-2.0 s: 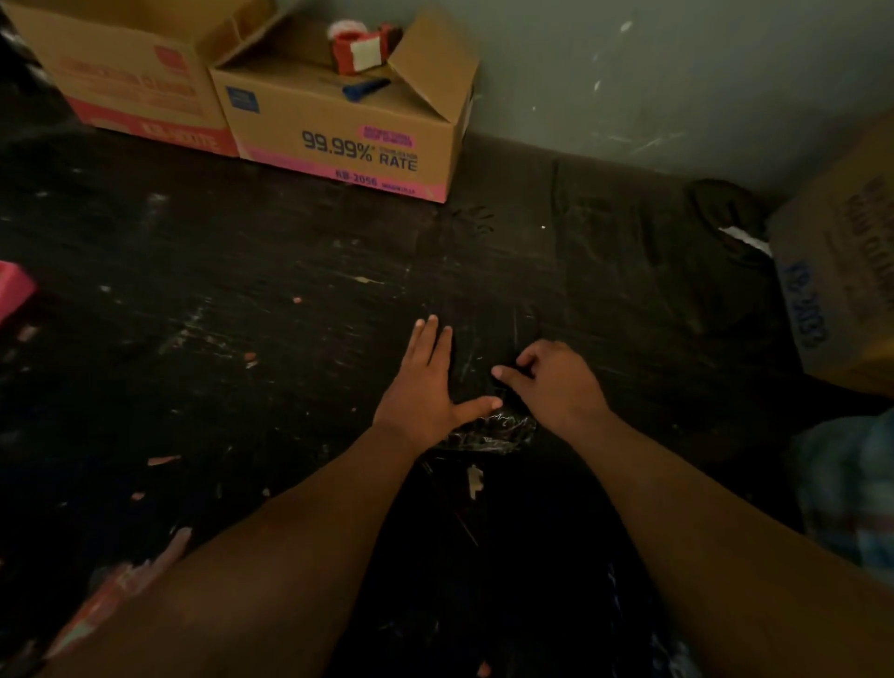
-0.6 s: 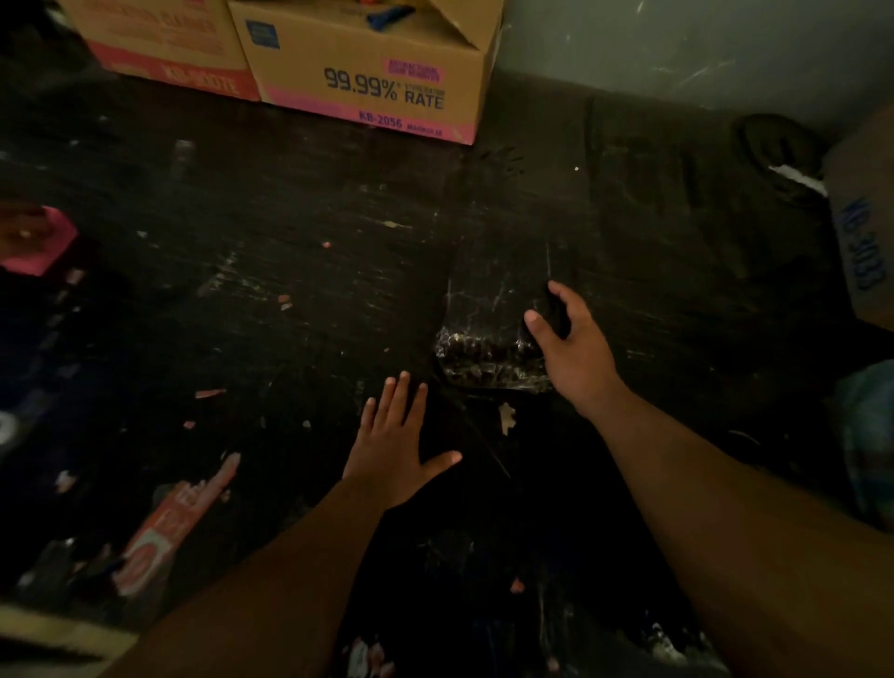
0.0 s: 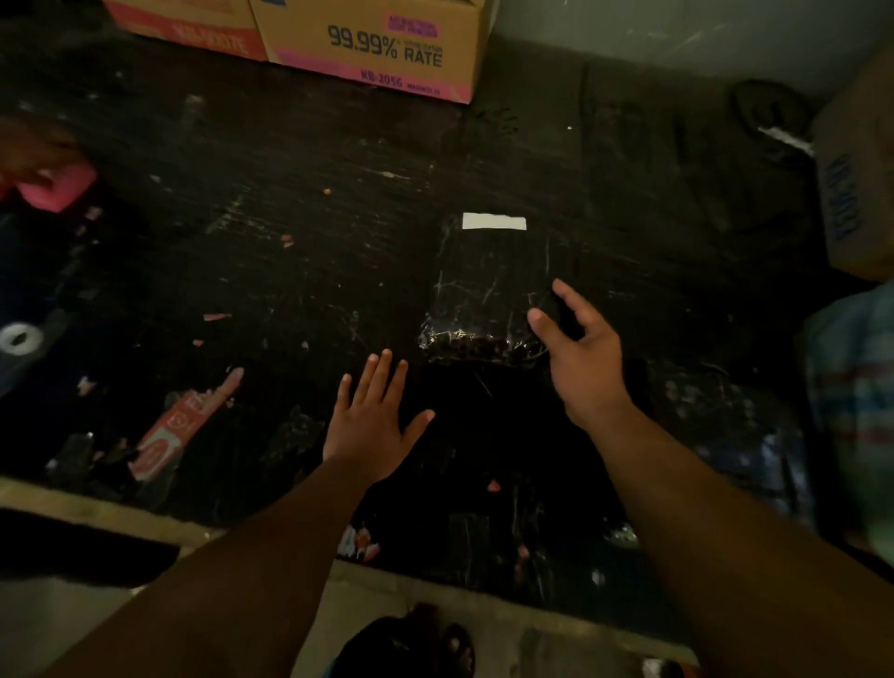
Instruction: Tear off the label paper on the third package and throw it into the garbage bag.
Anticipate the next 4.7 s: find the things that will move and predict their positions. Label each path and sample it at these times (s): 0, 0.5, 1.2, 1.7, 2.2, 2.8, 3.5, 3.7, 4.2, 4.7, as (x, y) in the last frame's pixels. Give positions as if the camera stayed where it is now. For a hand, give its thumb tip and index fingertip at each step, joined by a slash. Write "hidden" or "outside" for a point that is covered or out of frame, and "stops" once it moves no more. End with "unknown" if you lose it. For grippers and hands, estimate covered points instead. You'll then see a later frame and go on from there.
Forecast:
black plastic-wrapped package: (492, 295) (488, 435) (482, 429) (491, 432) stops
white paper label: (494, 222) (494, 222) (494, 222) (494, 222) (494, 222) (494, 222) (493, 259) (493, 258) (494, 261) (503, 257)
left hand: (428, 408)/(399, 358) (404, 447)/(390, 402) (407, 452)/(391, 402) (433, 345)/(409, 323) (503, 303)/(454, 219) (495, 301)/(453, 220) (494, 305)/(452, 221) stops
right hand: (533, 310)/(555, 279) (522, 467)/(538, 424) (512, 461)/(532, 401) (510, 333)/(520, 312) (500, 260)/(507, 236) (489, 224)/(492, 207) (491, 209)/(487, 212) (496, 209)/(491, 207) (502, 216)/(491, 210) (522, 212)/(509, 203)

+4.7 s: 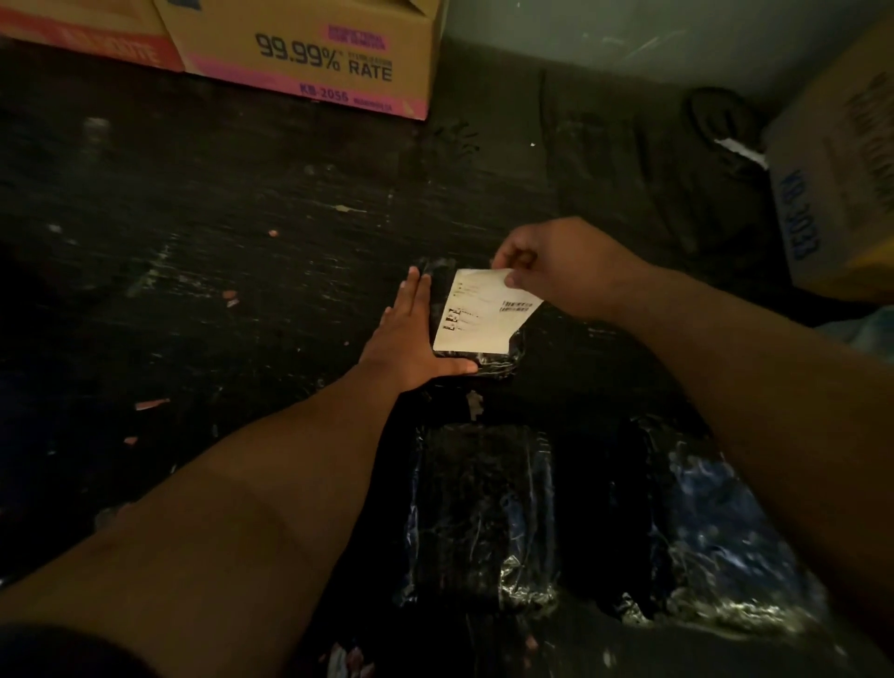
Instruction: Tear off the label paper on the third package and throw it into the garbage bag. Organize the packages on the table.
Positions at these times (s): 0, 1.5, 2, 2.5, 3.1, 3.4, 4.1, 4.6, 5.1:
white paper label: (482, 310) outside outside outside outside hidden hidden hidden hidden
left hand: (475, 371)/(422, 272) (747, 359)/(697, 290) outside outside outside (641, 362)/(587, 288) (510, 331)/(474, 269) (504, 341)/(463, 269) (503, 340)/(464, 268)
right hand: (506, 280)/(491, 269) outside outside outside outside (798, 342)/(779, 311) (518, 323)/(515, 317) (492, 307)/(501, 303) (488, 302)/(503, 296)

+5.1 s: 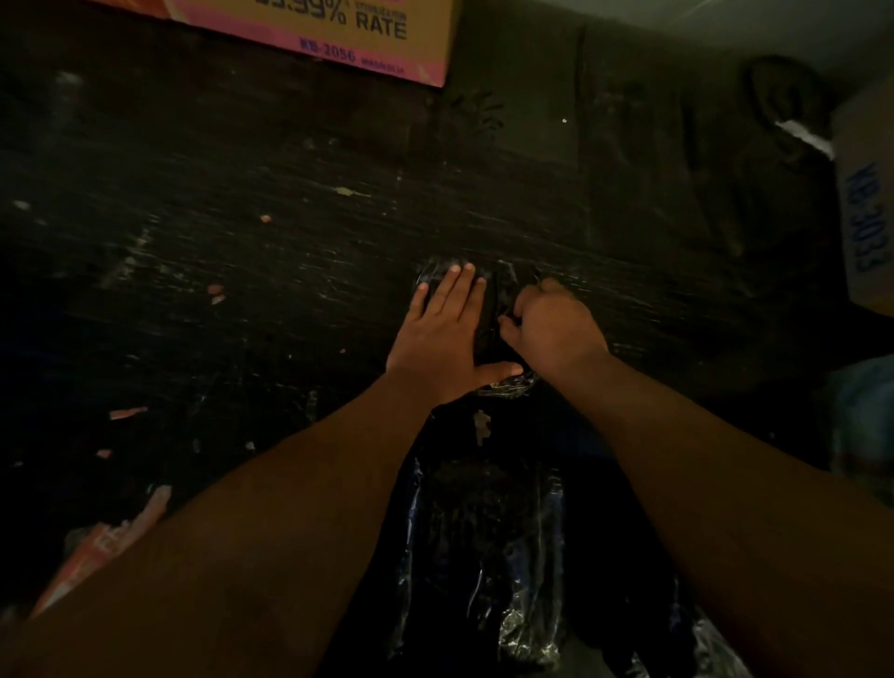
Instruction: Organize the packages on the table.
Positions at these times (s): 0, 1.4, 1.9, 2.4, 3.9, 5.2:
black plastic-wrapped package: (479, 328) (479, 328) (479, 328) (479, 328) (479, 328) (496, 383)
left hand: (518, 361)/(478, 273) (519, 363)/(478, 273) (519, 363)/(479, 272) (520, 363)/(479, 272) (520, 363)/(478, 273) (397, 485)/(381, 427)
right hand: (503, 314)/(521, 307) (522, 317)/(518, 313) (535, 324)/(519, 314) (542, 328)/(522, 314) (537, 335)/(523, 313) (548, 397)/(580, 345)

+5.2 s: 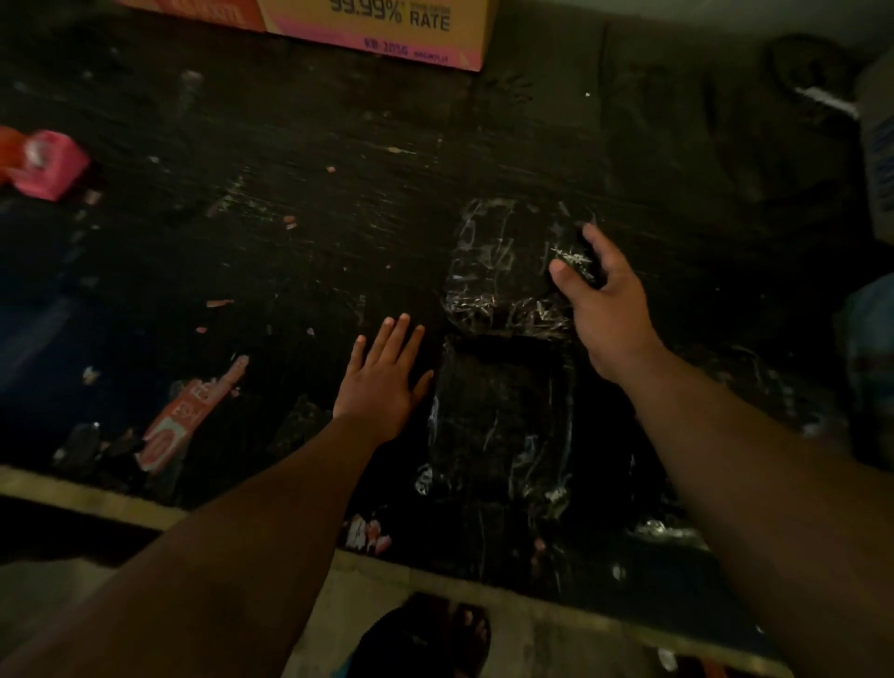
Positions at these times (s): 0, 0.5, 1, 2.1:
black plastic-wrapped package: (514, 267) (506, 384) (502, 407) (500, 412)
left hand: (429, 367)/(417, 322) (417, 436)/(404, 387) (417, 437)/(404, 385) (420, 436)/(403, 376)
right hand: (556, 265)/(586, 228) (557, 402)/(589, 354) (542, 419)/(576, 369) (543, 423)/(577, 374)

